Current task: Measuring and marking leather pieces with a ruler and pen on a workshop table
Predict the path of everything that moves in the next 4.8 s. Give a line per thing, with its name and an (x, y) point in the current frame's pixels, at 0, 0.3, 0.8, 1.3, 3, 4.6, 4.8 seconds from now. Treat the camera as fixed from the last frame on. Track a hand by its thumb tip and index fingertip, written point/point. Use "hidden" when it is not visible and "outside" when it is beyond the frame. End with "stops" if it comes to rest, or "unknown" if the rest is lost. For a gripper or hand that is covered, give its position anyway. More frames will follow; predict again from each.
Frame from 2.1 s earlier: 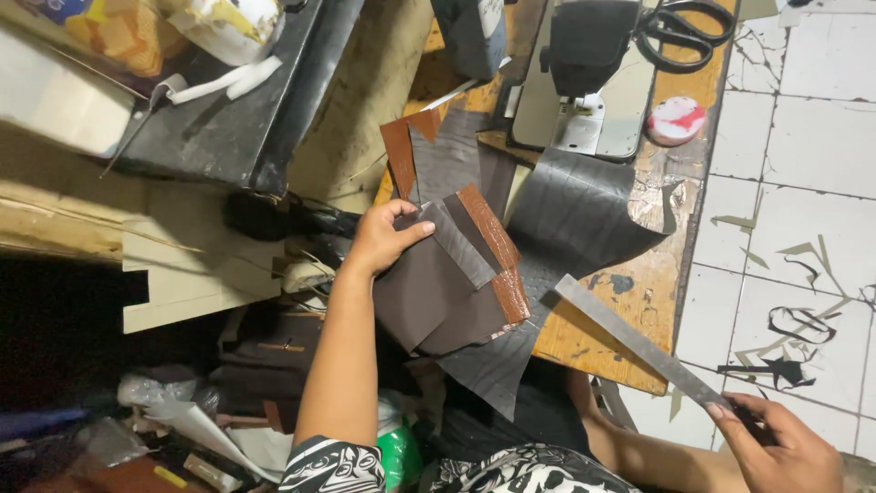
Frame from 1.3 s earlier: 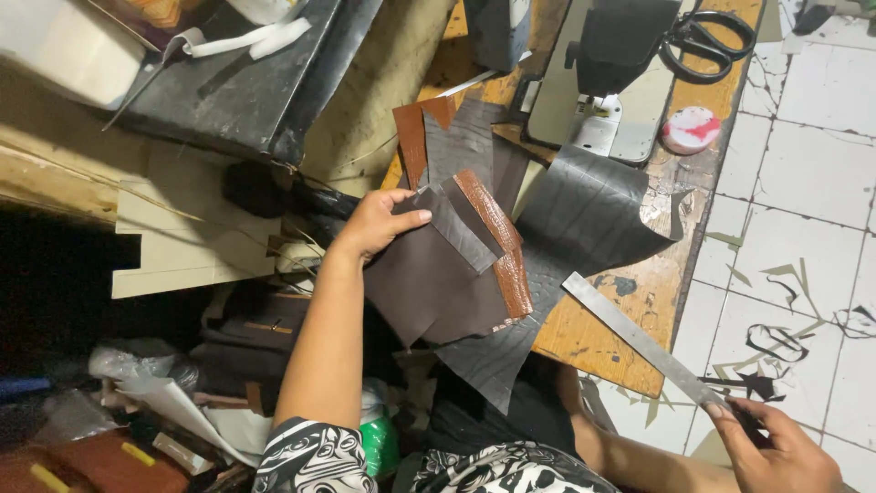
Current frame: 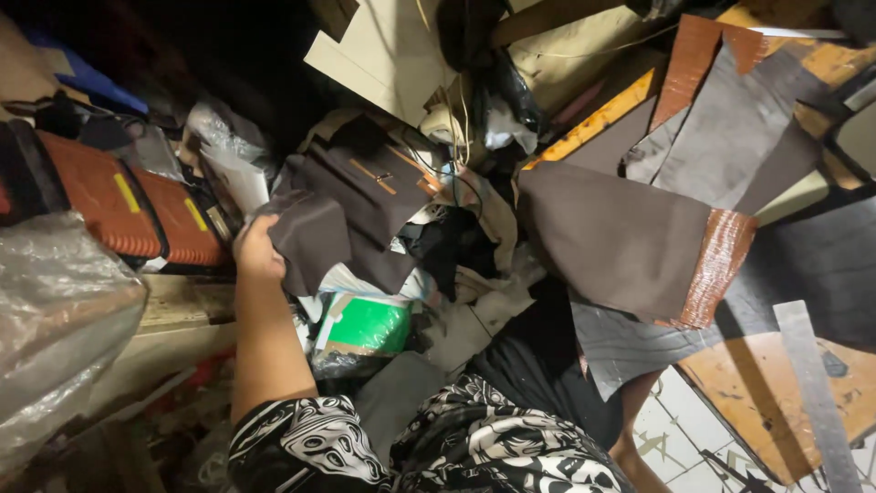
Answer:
steel ruler: hidden hidden (793, 432) (815, 459) (844, 457) hidden hidden
brown panel with tan trim and grey strip: (309, 240) (328, 204) (352, 199) (326, 180) stops
brown panel with glossy tan trim: (630, 249) (630, 249) (630, 249) (624, 262) (363, 243) stops
large black leather sheet: (760, 290) (760, 290) (760, 290) (760, 290) (760, 290) (732, 358) (720, 358)
left hand: (280, 212)/(267, 214) (299, 192)/(299, 189) (350, 204)/(332, 200) (651, 279)/(672, 210) (339, 190)/(313, 183) (672, 378)/(674, 323) (642, 403)/(634, 357)

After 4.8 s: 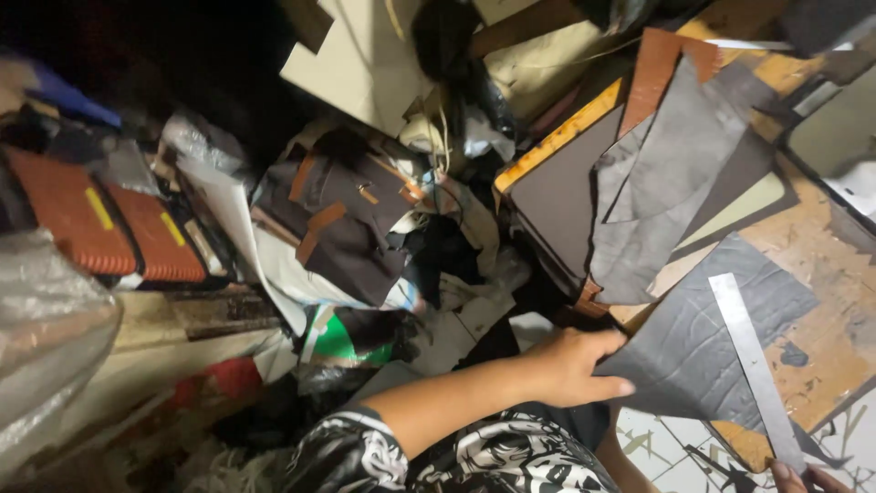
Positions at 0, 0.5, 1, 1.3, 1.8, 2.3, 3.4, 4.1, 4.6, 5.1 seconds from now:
steel ruler: hidden (808, 417) (801, 418) (800, 423) (779, 401) (791, 424) (863, 455) (858, 475) (833, 465) (805, 426)
large black leather sheet: (705, 342) (515, 307) (422, 294) (470, 254) hidden hidden hidden hidden hidden hidden
small curved grey leather piece: (667, 173) (667, 173) (667, 173) (667, 173) (662, 183) (637, 181) (664, 337) (734, 294) (709, 315) (698, 338)
left hand: (633, 388)/(623, 344) (468, 312)/(484, 237) (428, 257)/(434, 228) (461, 236)/(470, 215) (655, 203)/(649, 141) (620, 176)/(621, 129) (690, 309)/(694, 312) (739, 393)/(781, 349) (679, 409)/(732, 368) (644, 397)/(697, 393)

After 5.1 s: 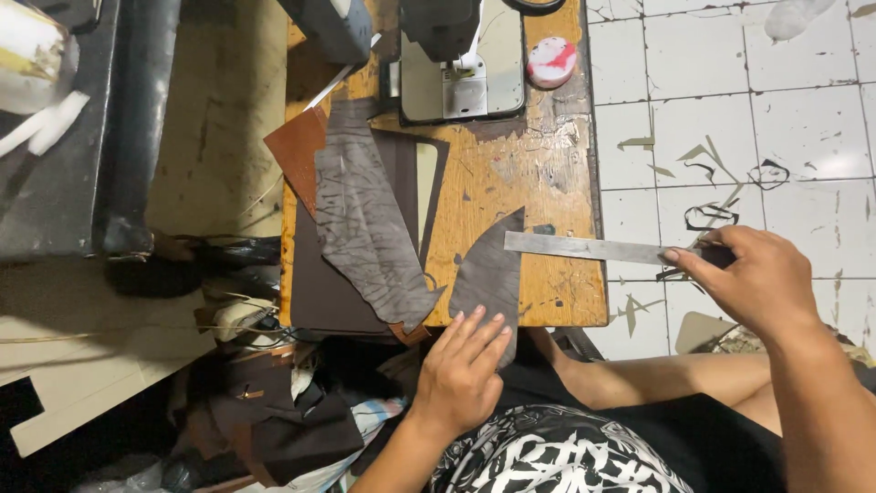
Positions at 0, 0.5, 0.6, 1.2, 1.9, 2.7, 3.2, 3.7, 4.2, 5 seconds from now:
thin dark pen: hidden hidden hidden hidden hidden hidden (698, 240) (568, 220) (514, 224) (511, 221)
small curved grey leather piece: (489, 285) (492, 253) stops
left hand: (489, 368)/(509, 331) (547, 312)/(521, 261) (547, 309)/(521, 260) (544, 302)/(521, 257) (541, 302)/(520, 256) (546, 302)/(521, 251) (565, 311)/(520, 247) (553, 312)/(522, 251) (543, 314)/(514, 291) (539, 314)/(514, 291)
right hand: (671, 256)/(709, 260) (669, 249)/(704, 242) (668, 250)/(702, 243) (660, 252)/(694, 244) (656, 250)/(694, 250) (653, 248)/(690, 250) (664, 241)/(694, 227) (548, 224)/(537, 222) (502, 238)/(496, 227) (501, 232)/(492, 223)

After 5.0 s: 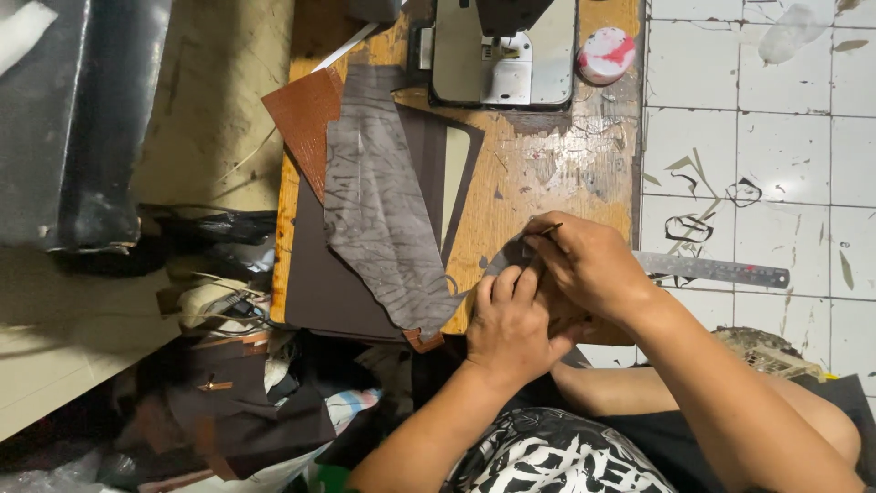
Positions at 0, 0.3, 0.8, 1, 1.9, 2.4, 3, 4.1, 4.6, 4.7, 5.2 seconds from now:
steel ruler: (654, 264) (664, 267) (642, 269) (657, 241) (637, 291) (624, 289) (621, 290) (623, 288) (658, 288) (660, 287) (653, 286)
thin dark pen: (547, 231) (586, 213) (700, 300) (712, 309) (717, 282) (698, 280) (696, 271) (692, 270) (640, 262) (592, 270) (539, 272)
small curved grey leather piece: (509, 256) (509, 256) (509, 256) (519, 286) (522, 244) stops
left hand: (564, 333)/(538, 305) (575, 329)/(555, 267) (588, 323)/(556, 262) (528, 271)/(517, 227) (556, 316)/(547, 283) (573, 358)/(547, 303) (578, 358)/(545, 299) (581, 353)/(546, 295) (576, 352)/(545, 297) (572, 351)/(544, 300) (570, 350)/(540, 304)
right hand: (535, 242)/(525, 231) (573, 218)/(563, 212) (677, 268)/(702, 285) (709, 263)/(726, 286) (680, 295)/(709, 306) (674, 295)/(706, 292) (668, 293)/(699, 291) (667, 291)/(699, 285) (622, 261)/(602, 264) (577, 270)/(563, 268) (525, 282)/(528, 273)

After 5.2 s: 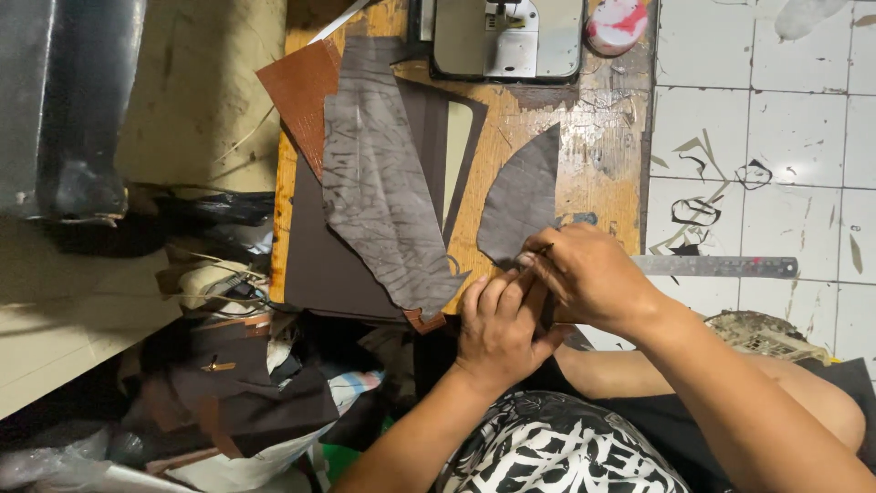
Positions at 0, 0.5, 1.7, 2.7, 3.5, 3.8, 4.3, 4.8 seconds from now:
steel ruler: (660, 264) (660, 265) (656, 248) (577, 248) (549, 262) stops
thin dark pen: (542, 251) (538, 253) hidden hidden (611, 373) stops
small curved grey leather piece: (520, 214) (520, 214) (521, 224) (536, 232) (546, 222) stops
left hand: (573, 330)/(543, 283) (573, 329)/(544, 284) (545, 328)/(559, 293) (512, 242)/(511, 207) (539, 248)/(518, 209) stops
right hand: (528, 261)/(531, 251) (529, 260)/(529, 250) (734, 289)/(748, 278) (625, 363)/(641, 312) (595, 366)/(601, 322) stops

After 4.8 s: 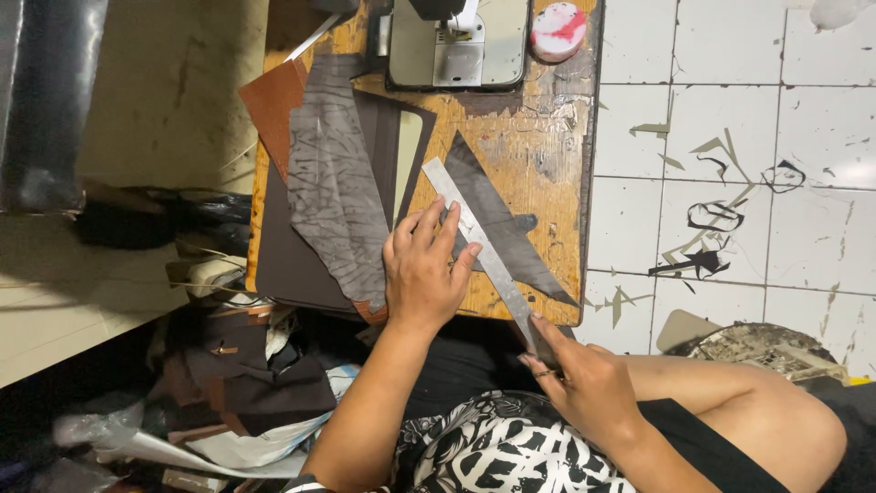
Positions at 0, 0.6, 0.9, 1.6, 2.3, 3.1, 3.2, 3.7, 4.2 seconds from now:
thin dark pen: (547, 373) (550, 371) (550, 370) (616, 282) (474, 164) (515, 243) (518, 250) (528, 274) (569, 314)
right hand: (532, 361)/(537, 318) (531, 360)/(536, 318) (533, 362)/(537, 318) (609, 271)/(586, 259) (460, 166)/(454, 158) (504, 247)/(498, 239) (508, 255)/(502, 247) (514, 279)/(509, 270) (555, 318)/(568, 310)

